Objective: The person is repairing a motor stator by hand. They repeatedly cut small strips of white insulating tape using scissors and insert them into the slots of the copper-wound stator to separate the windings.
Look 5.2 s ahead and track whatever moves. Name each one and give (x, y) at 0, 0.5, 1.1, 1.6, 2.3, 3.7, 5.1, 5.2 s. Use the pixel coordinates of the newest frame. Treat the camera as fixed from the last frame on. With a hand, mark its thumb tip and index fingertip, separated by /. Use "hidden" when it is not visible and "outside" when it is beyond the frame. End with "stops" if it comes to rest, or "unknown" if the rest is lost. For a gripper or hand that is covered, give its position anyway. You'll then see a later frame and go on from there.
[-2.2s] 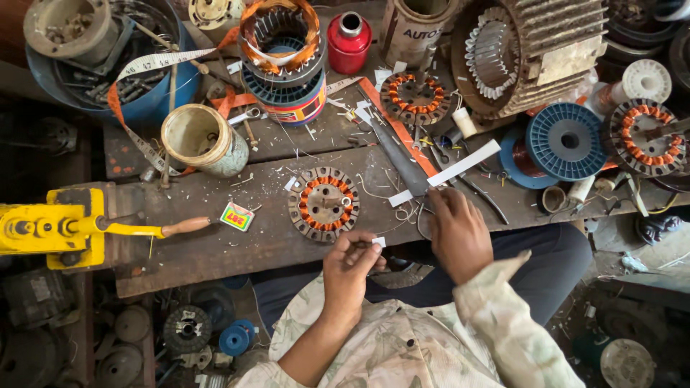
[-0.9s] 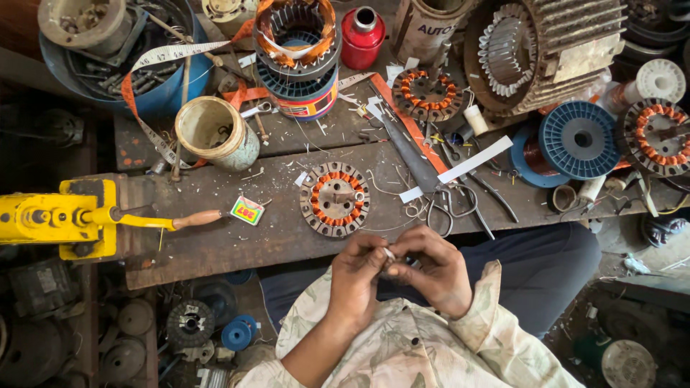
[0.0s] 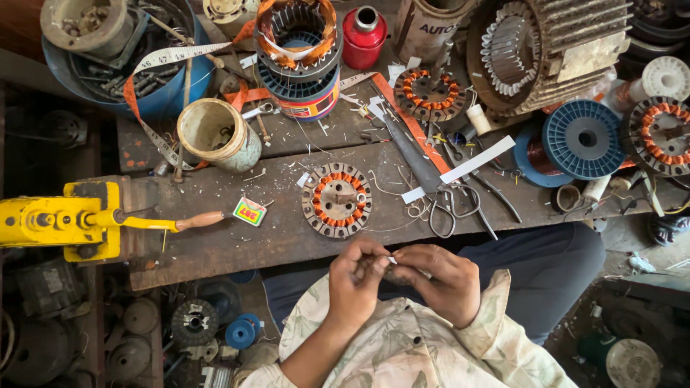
copper-wound stator with shaft: (336, 199) (336, 199) (339, 201) (351, 195) (351, 204) (361, 207) (349, 207) (352, 207)
small white insulation piece: (391, 260) (399, 261) (394, 216) (387, 217) (376, 219) hidden (355, 211) (358, 211)
left hand: (386, 258)/(384, 255) (392, 262)/(393, 256) (319, 167)/(321, 168) (348, 209)/(341, 182) (354, 213)/(351, 188) (365, 218)/(367, 188) (356, 213)/(345, 196) (357, 214)/(348, 198)
right hand: (398, 272)/(403, 259) (404, 271)/(410, 258) (397, 220)/(401, 213) (373, 211)/(368, 195) (387, 224)/(386, 214) (382, 224)/(377, 210) (364, 216)/(364, 193) (365, 215)/(365, 196)

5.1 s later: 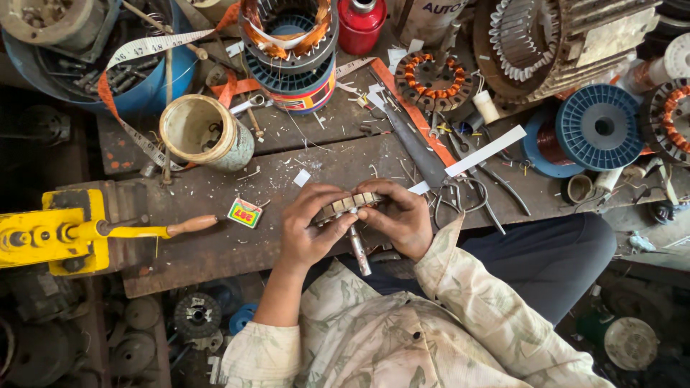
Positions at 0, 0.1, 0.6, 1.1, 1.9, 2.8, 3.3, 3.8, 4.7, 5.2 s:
copper-wound stator with shaft: (347, 208) (350, 208) (358, 236) (359, 243) (359, 240) (346, 222) (337, 217) (331, 200) (332, 199) (338, 200)
left hand: (355, 215)/(343, 197) (356, 216)/(346, 199) (373, 258)/(359, 227) (377, 263)/(363, 236) (373, 254)/(363, 231) (359, 230)/(351, 208) (339, 230)/(331, 189) (337, 213)/(341, 181) stops
right hand: (363, 216)/(363, 191) (365, 216)/(364, 195) (368, 249)/(372, 220) (375, 252)/(373, 227) (373, 246)/(372, 219) (363, 225)/(367, 219) (361, 222)/(375, 206) (352, 210)/(355, 198) stops

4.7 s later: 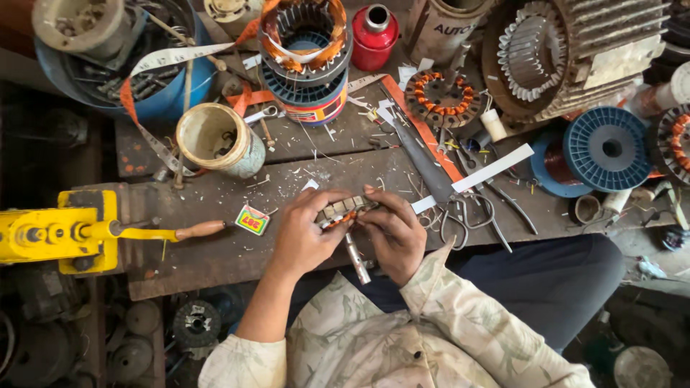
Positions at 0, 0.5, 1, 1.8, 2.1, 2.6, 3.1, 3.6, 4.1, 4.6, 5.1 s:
copper-wound stator with shaft: (343, 211) (349, 212) (344, 215) (340, 209) (344, 199) (336, 204) (334, 210) (333, 211) (336, 213) (334, 216) (345, 185)
left hand: (347, 222)/(348, 197) (351, 224)/(352, 197) (347, 225)/(344, 200) (331, 223)/(335, 216) (336, 215)/(339, 207) (336, 217)/(328, 208) (329, 221)/(325, 216) (331, 226)/(325, 219) (325, 224)/(326, 217) (322, 228)/(324, 223) (335, 176)/(330, 163)
right hand: (366, 223)/(365, 217) (362, 224)/(367, 213) (374, 225)/(362, 217) (365, 225)/(356, 217) (370, 220)/(358, 208) (367, 232)/(350, 215) (360, 237)/(345, 222) (361, 237)/(343, 223) (360, 237)/(347, 223) (363, 240)/(346, 225) (475, 218)/(484, 193)

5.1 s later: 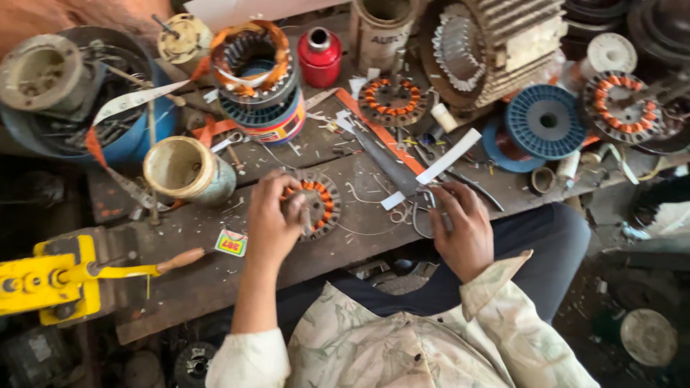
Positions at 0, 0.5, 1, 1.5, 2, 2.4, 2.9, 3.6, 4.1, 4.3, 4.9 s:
large metal scissors: (405, 181) (405, 181) (410, 187) (435, 261) (413, 254) (411, 255) (411, 255) (409, 190) (399, 188) stops
long white insulating strip: (436, 169) (436, 169) (414, 157) (412, 169) (414, 172) (412, 173) (418, 176) stops
small white insulation piece: hidden hidden hidden hidden hidden hidden (373, 202) (367, 217) (390, 242) (388, 249) (381, 271)
left hand: (301, 198)/(294, 187) (278, 244)/(266, 245) (375, 205)/(375, 200) (373, 198)/(373, 191) (370, 204)/(367, 196) (370, 205)/(368, 198) (371, 207)/(369, 200) (366, 224)/(363, 218) (386, 250)/(385, 242) (389, 266)/(389, 259) (376, 271)/(375, 268)
right hand: (434, 211)/(435, 187) (424, 222)/(418, 177) (433, 228)/(437, 174) (480, 307)/(431, 281) (422, 295)/(404, 256) (421, 292)/(404, 257) (417, 290)/(405, 257) (429, 224)/(425, 194) (403, 252)/(402, 235) (403, 266)/(406, 258) (391, 277)/(391, 266)

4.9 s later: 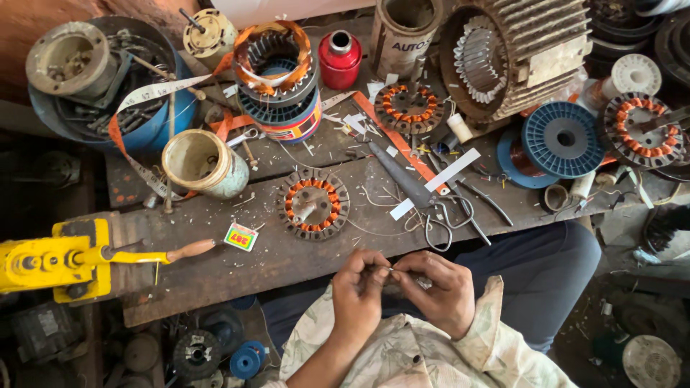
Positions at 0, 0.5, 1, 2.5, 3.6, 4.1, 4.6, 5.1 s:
copper-wound stator with shaft: (313, 204) (313, 204) (313, 204) (315, 202) (330, 228) (331, 223) (335, 225) (339, 222)
small white insulation piece: (390, 269) (402, 275) (392, 274) (395, 273) (344, 233) (343, 227) stops
left hand: (384, 269)/(384, 266) (388, 275)/(385, 261) (387, 278)/(388, 270) (303, 174)/(297, 163) (329, 235)/(322, 221) (335, 232)/(322, 215) (339, 234)/(329, 218) (342, 231)/(331, 215)
right hand: (400, 277)/(401, 266) (405, 283)/(409, 274) (399, 279)/(397, 274) (402, 278)/(403, 269) (354, 241)/(353, 233) (353, 234)/(352, 226) stops

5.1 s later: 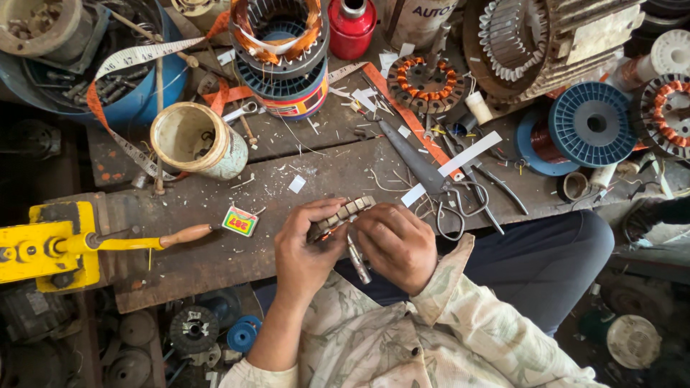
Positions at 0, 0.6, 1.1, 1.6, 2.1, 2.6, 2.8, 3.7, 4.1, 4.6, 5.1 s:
copper-wound stator with shaft: (343, 216) (336, 214) (325, 219) (331, 225) (336, 248) (342, 250) (340, 250) (330, 230) (327, 223) (334, 218) (337, 203)
small white insulation piece: (353, 219) (345, 218) (335, 224) (341, 228) hidden hidden hidden hidden hidden hidden hidden
left hand: (346, 225)/(335, 208) (338, 223)/(325, 205) (334, 229)/(314, 211) (339, 232)/(320, 216) (350, 259)/(327, 247) (356, 266)/(344, 241) (354, 266)/(347, 246) (338, 240)/(330, 217) (333, 237)/(321, 215) (344, 237)/(319, 195) (349, 218)/(342, 190)
right hand: (361, 233)/(359, 221) (358, 228)/(356, 214) (345, 232)/(340, 200) (350, 232)/(348, 209) (349, 256)/(353, 230) (359, 260)/(362, 237) (358, 261)/(360, 238) (346, 242)/(344, 232) (358, 239)/(347, 226) (362, 217)/(366, 204) (362, 214)/(356, 206)

